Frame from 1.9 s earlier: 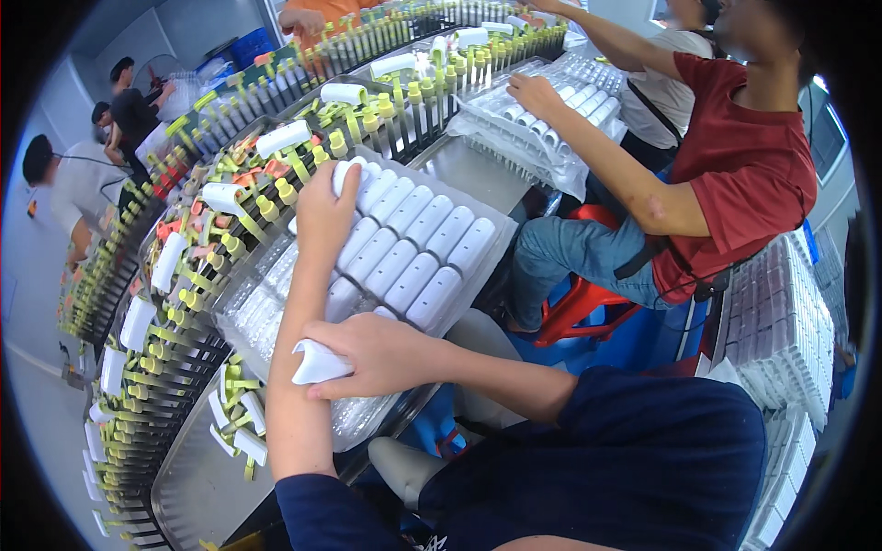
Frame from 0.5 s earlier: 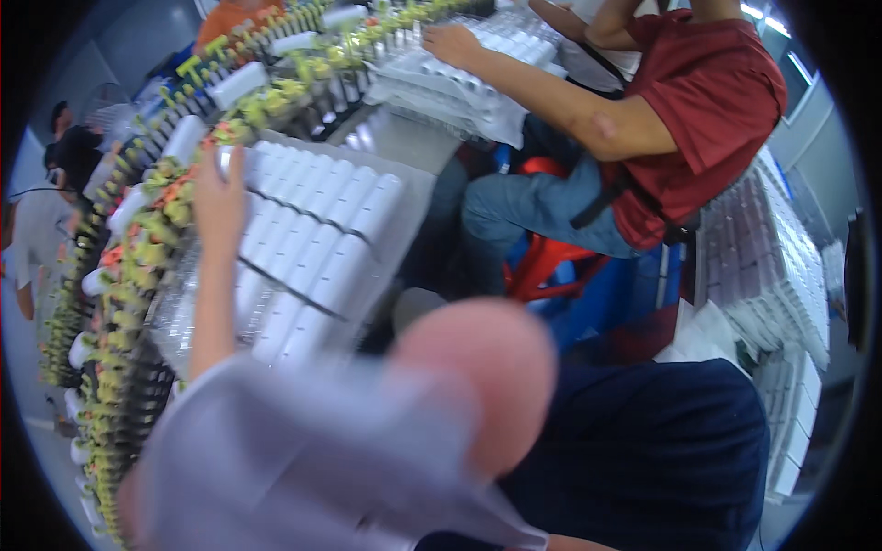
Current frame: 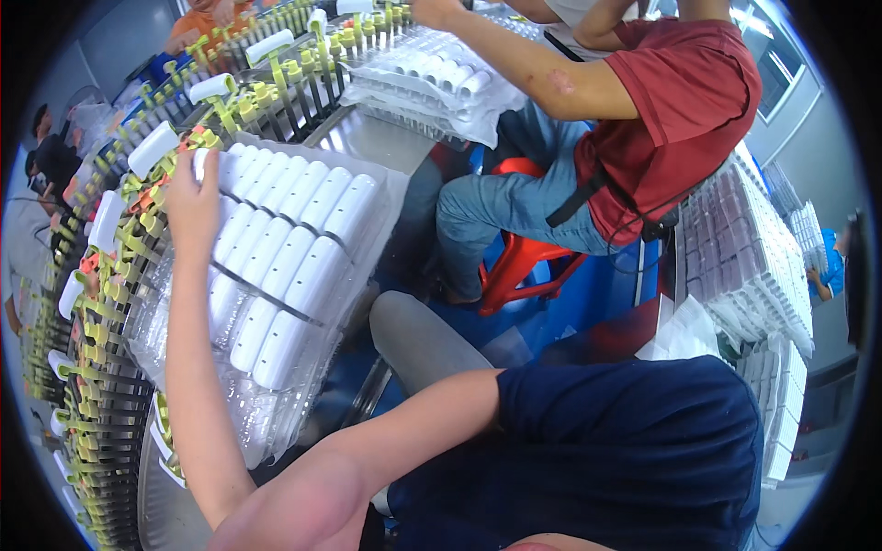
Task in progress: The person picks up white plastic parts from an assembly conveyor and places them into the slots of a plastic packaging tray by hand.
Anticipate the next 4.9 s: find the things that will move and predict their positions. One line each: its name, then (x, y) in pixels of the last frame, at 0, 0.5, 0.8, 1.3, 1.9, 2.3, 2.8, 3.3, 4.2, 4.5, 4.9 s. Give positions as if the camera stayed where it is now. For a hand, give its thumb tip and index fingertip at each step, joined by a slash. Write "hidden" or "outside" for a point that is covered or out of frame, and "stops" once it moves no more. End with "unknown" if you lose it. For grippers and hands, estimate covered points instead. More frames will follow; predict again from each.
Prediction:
white curved plastic shell: (203, 164) (211, 162) (201, 170) (206, 164) (204, 171) (203, 174) (206, 170) (209, 171) (200, 178) (196, 182) (216, 168)
white curved plastic shell: (409, 419) (595, 289) (763, 245) (727, 281) (799, 168) (266, 276) (268, 326) (263, 314) (779, 359) (193, 92) (169, 127)
left hand: (213, 151)/(196, 156) (221, 147)/(207, 151) (210, 157)/(196, 160) (219, 153)/(203, 159) (216, 156)/(203, 162) (215, 160)/(202, 164) (218, 159)/(204, 162) (220, 159)/(207, 162) (212, 166)/(200, 170) (213, 166)/(202, 169) (226, 159)/(216, 164)
right hand: (196, 546)/outside (446, 203)/(298, 364) (469, 128)/(293, 285) (532, 120)/(350, 245) (670, 179)/(476, 301) (245, 310)/(238, 296) (255, 360)/(251, 319) (247, 345)/(249, 306) (738, 441)/(740, 459) (174, 112)/(201, 83) (173, 143)/(174, 128)

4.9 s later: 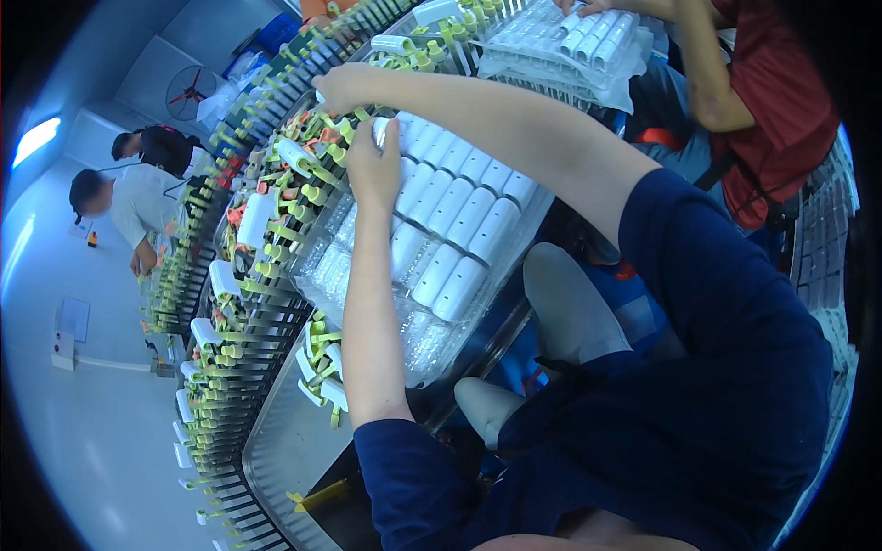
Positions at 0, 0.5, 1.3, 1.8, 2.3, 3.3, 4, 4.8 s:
white curved plastic shell: (382, 131) (384, 116) (335, 261) (335, 261) (335, 261) (342, 172) (355, 144) (349, 148)
white curved plastic shell: (322, 95) (281, 153) (219, 286) (219, 286) (219, 286) hidden hidden hidden
left hand: (393, 124)/(381, 127) (403, 111)/(380, 109) (341, 253)/(326, 253) (342, 252)/(326, 251) (342, 255)/(325, 252) (352, 161)/(348, 162) (363, 136)/(357, 138) (353, 136)/(354, 146)
right hand: (331, 109)/(327, 96) (287, 203)/(253, 170) (771, 502)/(751, 502) outside (641, 543)/(662, 536) (374, 290)/(365, 255) (366, 266)/(362, 246) (342, 247)/(358, 244)

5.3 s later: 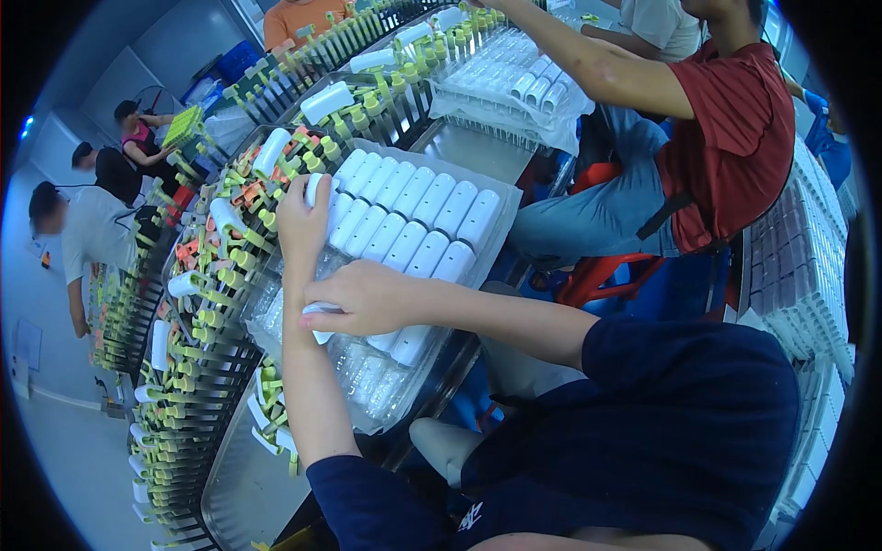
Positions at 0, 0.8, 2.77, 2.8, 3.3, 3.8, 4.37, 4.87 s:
white curved plastic shell: (321, 318) (313, 337) (297, 316) (297, 317) (295, 313) (334, 364) (436, 467) (510, 428)
right hand: (308, 327)/(327, 316) (308, 346)/(322, 326) (287, 317)/(311, 312) (288, 319)/(312, 314) (284, 311)/(306, 311) (395, 515)/outside (361, 404)/(430, 498) (574, 329)/(525, 483)

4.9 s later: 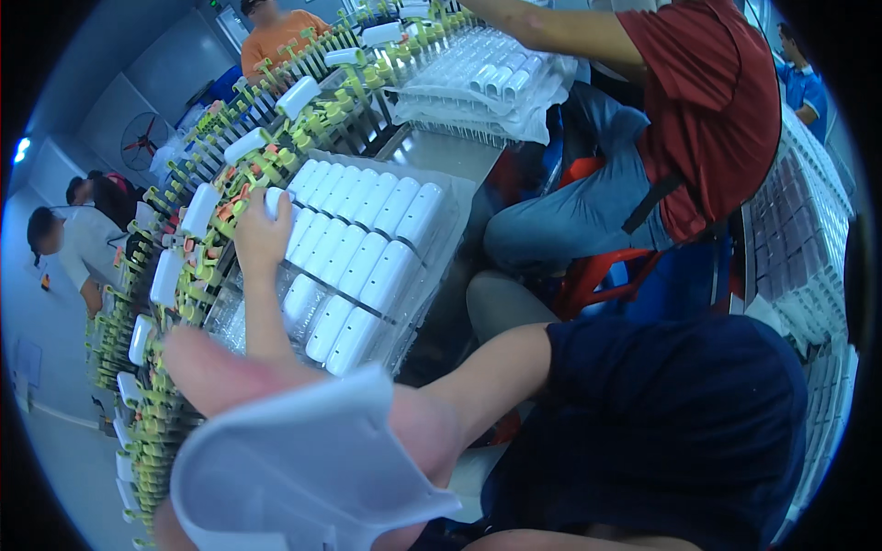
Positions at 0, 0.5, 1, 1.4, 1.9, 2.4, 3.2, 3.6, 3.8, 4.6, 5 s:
white curved plastic shell: (276, 202) (268, 208) (274, 203) (274, 201) (275, 200) (270, 204) (277, 203) (227, 359) (449, 457) (439, 434) (439, 427)
white curved plastic shell: (303, 468) (369, 501) (390, 510) (354, 484) (294, 334) (295, 338) (297, 333) (309, 325) (307, 375) (479, 383) (491, 403)
left hand: (281, 200)/(263, 198) (276, 200)/(260, 196) (282, 197)/(266, 195) (288, 188)/(271, 188) (286, 194)/(268, 194) (281, 195)/(263, 196) (286, 197)/(266, 195) (238, 367)/(218, 346) (447, 463)/(432, 437) (447, 422)/(440, 426) (445, 417)/(434, 422)
right hand: (337, 325)/(240, 542) (144, 484)/outside (232, 494)/outside (250, 353)/(349, 539) (278, 327)/(299, 330) (276, 339)/(298, 338) (276, 334)/(306, 333) (282, 333)/(316, 330) (301, 403)/(314, 372) (456, 394)/(483, 393) (467, 419)/(488, 421)

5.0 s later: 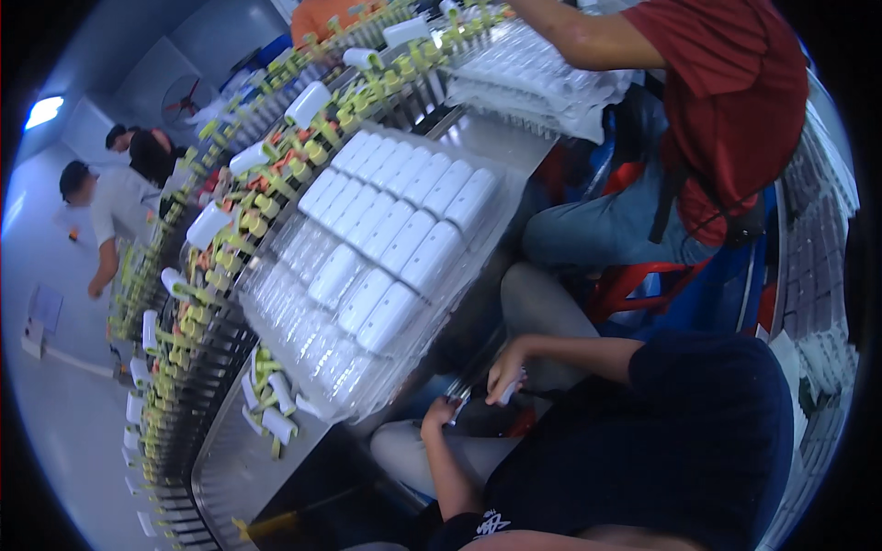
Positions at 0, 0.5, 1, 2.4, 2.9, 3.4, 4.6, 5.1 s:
white curved plastic shell: (509, 391) hidden hidden (804, 434) hidden hidden hidden hidden
left hand: (461, 399)/(450, 403) (459, 392)/(447, 394) (463, 372)/(450, 371) unknown
right hand: (483, 404)/(503, 408) (773, 331)/(719, 392) (766, 367)/(747, 389) unknown

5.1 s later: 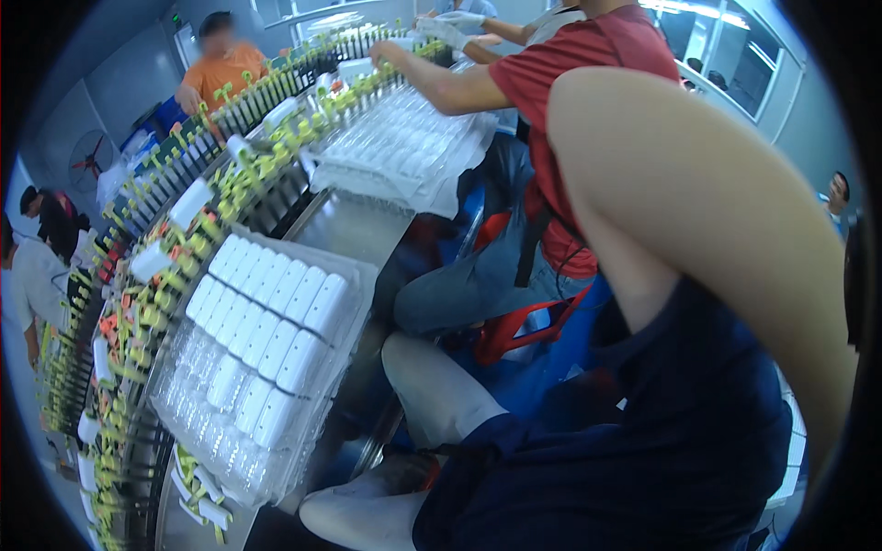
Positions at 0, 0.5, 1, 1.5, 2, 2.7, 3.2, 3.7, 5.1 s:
white curved plastic shell: hidden hidden (131, 415) (195, 333) (191, 334) (191, 334) (190, 332) (190, 331) (137, 282)
white curved plastic shell: hidden (772, 395) (219, 399) (225, 387) stops
left hand: outside outside (142, 402)/(132, 392) (204, 333)/(189, 327) (202, 333)/(188, 326) (202, 332)/(187, 326) (202, 331)/(189, 327) (202, 331)/(189, 325) (146, 280)/(125, 273)

